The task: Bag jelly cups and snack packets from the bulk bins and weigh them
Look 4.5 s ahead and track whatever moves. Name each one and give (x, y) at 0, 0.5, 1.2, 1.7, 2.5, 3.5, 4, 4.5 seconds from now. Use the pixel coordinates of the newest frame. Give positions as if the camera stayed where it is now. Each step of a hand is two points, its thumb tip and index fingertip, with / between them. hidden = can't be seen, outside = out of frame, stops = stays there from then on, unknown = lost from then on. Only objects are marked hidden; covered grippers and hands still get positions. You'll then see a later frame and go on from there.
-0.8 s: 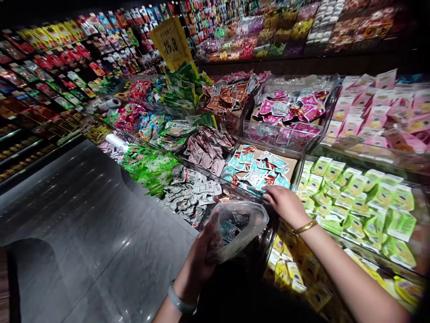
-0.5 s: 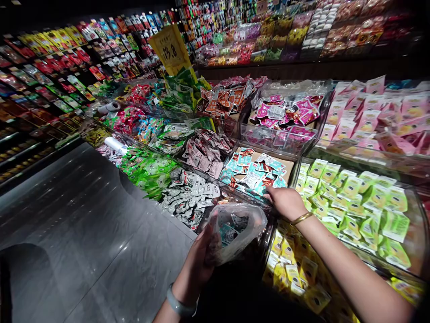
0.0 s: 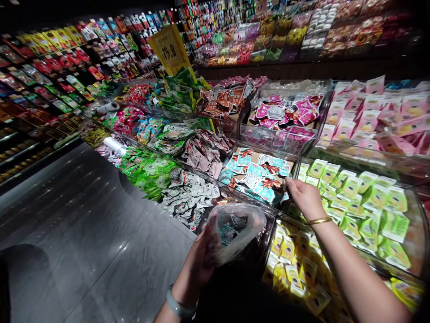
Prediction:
clear plastic bag: hidden hidden (230, 238) (213, 311) hidden hidden hidden hidden
teal snack packet: (275, 190) (255, 211) hidden hidden hidden hidden hidden hidden
right hand: (285, 179)/(288, 194) (263, 201)/(268, 217) (248, 222)/(252, 209) (248, 249)/(251, 251) unknown

